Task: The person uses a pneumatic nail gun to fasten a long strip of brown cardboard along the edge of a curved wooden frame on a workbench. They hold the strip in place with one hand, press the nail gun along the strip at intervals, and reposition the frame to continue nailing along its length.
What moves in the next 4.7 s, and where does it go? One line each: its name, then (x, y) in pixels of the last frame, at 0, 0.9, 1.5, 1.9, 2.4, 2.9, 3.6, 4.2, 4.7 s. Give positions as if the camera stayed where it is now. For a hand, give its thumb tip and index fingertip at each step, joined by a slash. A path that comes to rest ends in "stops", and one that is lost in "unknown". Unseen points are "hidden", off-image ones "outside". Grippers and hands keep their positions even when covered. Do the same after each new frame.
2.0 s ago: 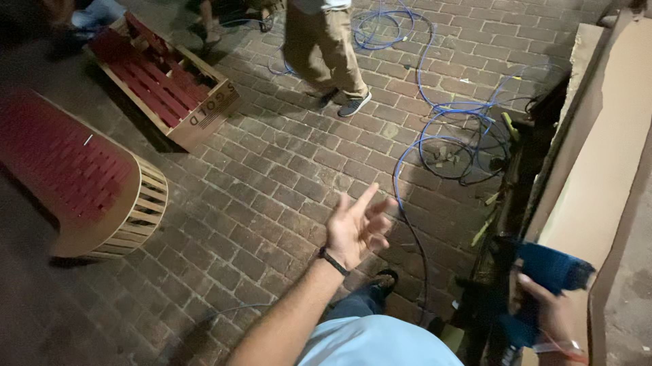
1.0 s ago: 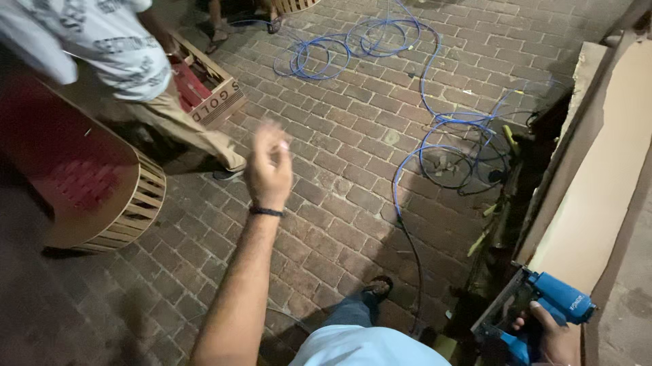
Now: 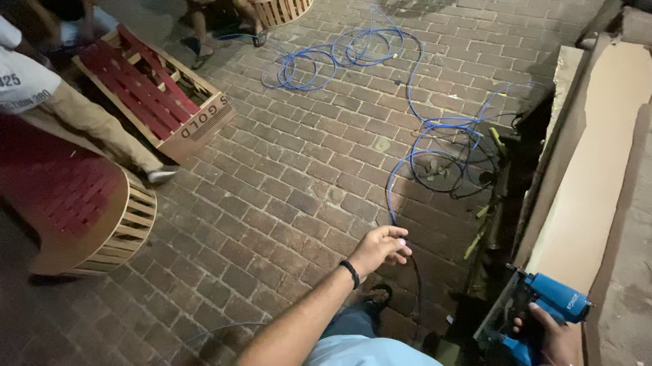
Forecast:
blue pneumatic staple gun: (537, 315) (549, 323) (542, 321) (540, 318) (537, 315) (536, 323) outside outside outside
long angled tan panel with brown fabric edging: (552, 290) (552, 290) (552, 290) (552, 290) (552, 290) (552, 290) (552, 290) (552, 290) (533, 308)
left hand: (400, 242)/(404, 235) (403, 263)/(406, 259) (403, 271)/(407, 269) (404, 274)/(408, 272) (402, 279)/(407, 277) (421, 286)/(427, 287) outside (516, 342)/(539, 346) (516, 347)/(523, 351)
right hand: (530, 305)/(535, 297) (542, 307)/(527, 306) (535, 306)/(529, 311) (532, 303)/(518, 306) (526, 300)/(512, 302) (519, 315)/(514, 321) outside outside outside/(486, 351)

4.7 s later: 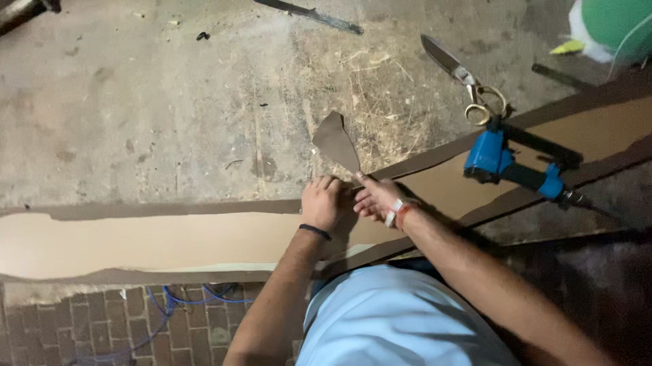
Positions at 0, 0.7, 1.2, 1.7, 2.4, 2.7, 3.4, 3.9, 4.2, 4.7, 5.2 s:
blue pneumatic staple gun: (514, 163) (514, 163) (514, 163) (454, 182) (407, 185) (374, 196) (499, 192) (544, 185) (548, 186) (560, 165) (579, 166)
long angled tan panel with brown fabric edging: (318, 236) (300, 235) (308, 236) (302, 235) (302, 230) (299, 229) (302, 238) (244, 251) stops
left hand: (345, 194)/(345, 188) (376, 180)/(383, 182) (375, 197)/(390, 167) (382, 189)/(399, 159) (374, 165)/(392, 152) (364, 144)/(390, 149) (367, 184)/(350, 191) (364, 194)/(352, 174) (422, 178)/(417, 154) (371, 184)/(374, 172) (379, 172)/(382, 160)
right hand: (362, 180)/(360, 203) (368, 198)/(372, 217) (502, 200)/(548, 164) (462, 202)/(474, 193) (424, 201)/(434, 189) (398, 209)/(404, 195) (485, 210)/(495, 197) (519, 205)/(526, 170) (514, 214)/(521, 177) (526, 191)/(537, 160) (423, 165)/(412, 176)

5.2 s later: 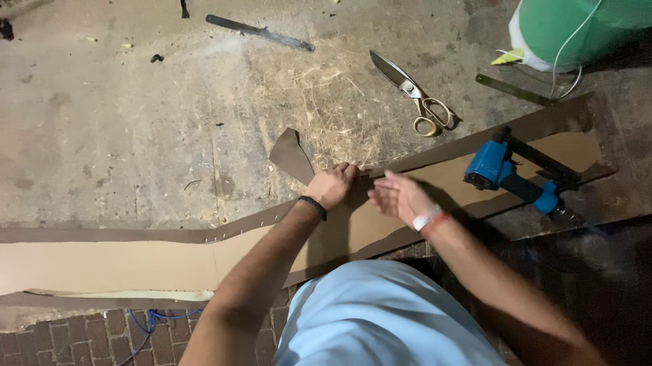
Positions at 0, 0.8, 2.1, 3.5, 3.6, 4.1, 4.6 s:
blue pneumatic staple gun: (517, 173) (517, 173) (464, 190) (440, 191) (490, 179) (562, 144) (574, 135)
long angled tan panel with brown fabric edging: (212, 266) (219, 277) (228, 264) (238, 264) (232, 263) (214, 266) (208, 269)
left hand: (348, 180)/(351, 168) (370, 193)/(383, 200) (390, 197)/(408, 180) (359, 148)/(382, 156) (360, 159)/(378, 165) (403, 180)/(398, 160) (394, 175)/(397, 165)
right hand: (388, 173)/(379, 183) (395, 197)/(402, 217) (460, 207)/(474, 206) (434, 208)/(447, 193) (477, 199)/(493, 188) (536, 161)/(556, 129) (530, 155)/(537, 141)

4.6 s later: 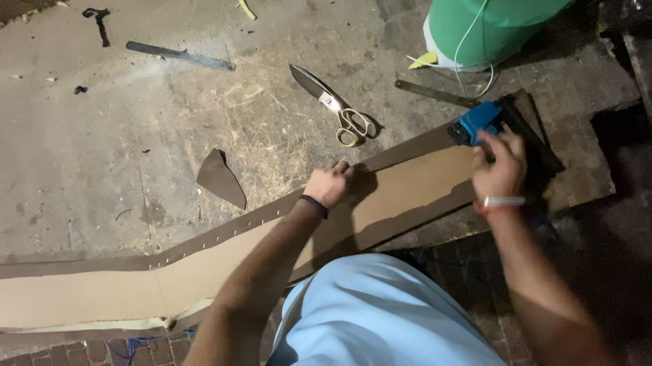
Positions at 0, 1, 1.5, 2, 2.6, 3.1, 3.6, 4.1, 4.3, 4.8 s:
blue pneumatic staple gun: (497, 132) (509, 153) (509, 153) (465, 173) (404, 189) (369, 204) (515, 138) (498, 141) (507, 145) (507, 145)
long angled tan panel with brown fabric edging: (160, 293) (198, 300) (163, 297) (167, 297) (171, 294) (171, 294) (165, 295) (147, 305) (146, 307) (151, 309)
left hand: (344, 181)/(347, 171) (378, 183)/(387, 191) (380, 188)/(399, 173) (387, 190)/(405, 167) (370, 136)/(393, 143) (367, 134)/(394, 144) (381, 180)/(375, 172) (383, 193)/(373, 174) (378, 180)/(379, 168) (371, 167)/(373, 165)
right hand: (468, 152)/(474, 137) (399, 196)/(401, 207) (448, 184)/(457, 173) (463, 197)/(479, 188) (419, 209)/(428, 198) (389, 219)/(392, 202) (498, 155)/(518, 127) (473, 166)/(488, 136) (464, 172)/(470, 160) (406, 172)/(408, 189)

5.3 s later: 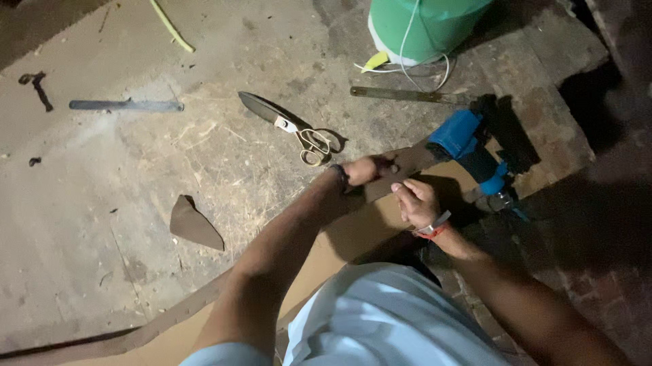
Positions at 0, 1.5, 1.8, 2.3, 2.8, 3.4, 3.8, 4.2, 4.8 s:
blue pneumatic staple gun: (477, 149) (403, 188) (383, 198) (328, 240) (293, 264) (296, 253) (324, 221) (321, 233) (304, 254)
long angled tan panel with brown fabric edging: (168, 356) outside outside outside outside outside outside outside outside
left hand: (395, 165)/(404, 151) (363, 212)/(349, 159) (318, 227)/(304, 190) (204, 293)/(184, 284) (267, 248)/(252, 237) (200, 255)/(178, 231) (190, 241)/(183, 228) (204, 274)/(204, 264) (156, 302)/(159, 292)
right hand: (394, 184)/(401, 200) (415, 193)/(430, 187) (400, 198)/(414, 192) (357, 234)/(381, 230) (337, 252)/(336, 213) (329, 243)/(318, 215) (348, 214)/(342, 189) (353, 221)/(340, 198) (174, 279)/(182, 292)

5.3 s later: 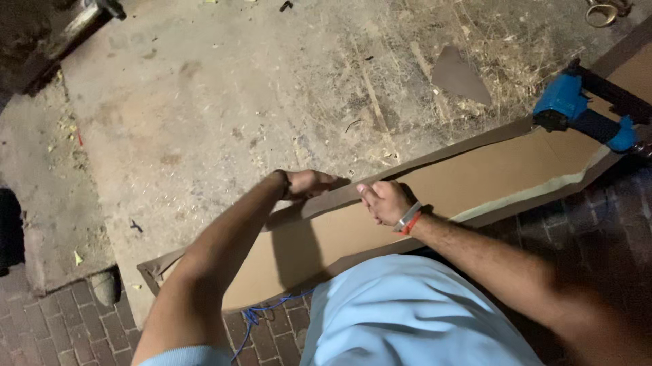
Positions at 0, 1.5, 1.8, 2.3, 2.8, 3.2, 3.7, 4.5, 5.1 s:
blue pneumatic staple gun: (586, 112) (425, 197) (403, 191) (559, 121) (594, 112) (593, 106) (602, 110) stops
long angled tan panel with brown fabric edging: (565, 147) (556, 114) (533, 124) (561, 116) (604, 112) (616, 95) (622, 87) (613, 97) (587, 115)
left hand: (330, 186)/(341, 188) (374, 204)/(396, 174) (374, 207)/(397, 171) (366, 182)/(372, 169) (376, 169)/(385, 183) (404, 160)/(409, 174) (411, 188)/(407, 162) (389, 164)/(380, 169) (396, 202)/(407, 210)
right hand: (359, 187)/(370, 208) (448, 211)/(436, 183) (423, 208)/(416, 190) (546, 149)/(569, 126) (562, 137)/(595, 101) (568, 138)/(591, 102) (467, 172)/(454, 170) (430, 158)/(431, 178) (444, 186)/(454, 205)

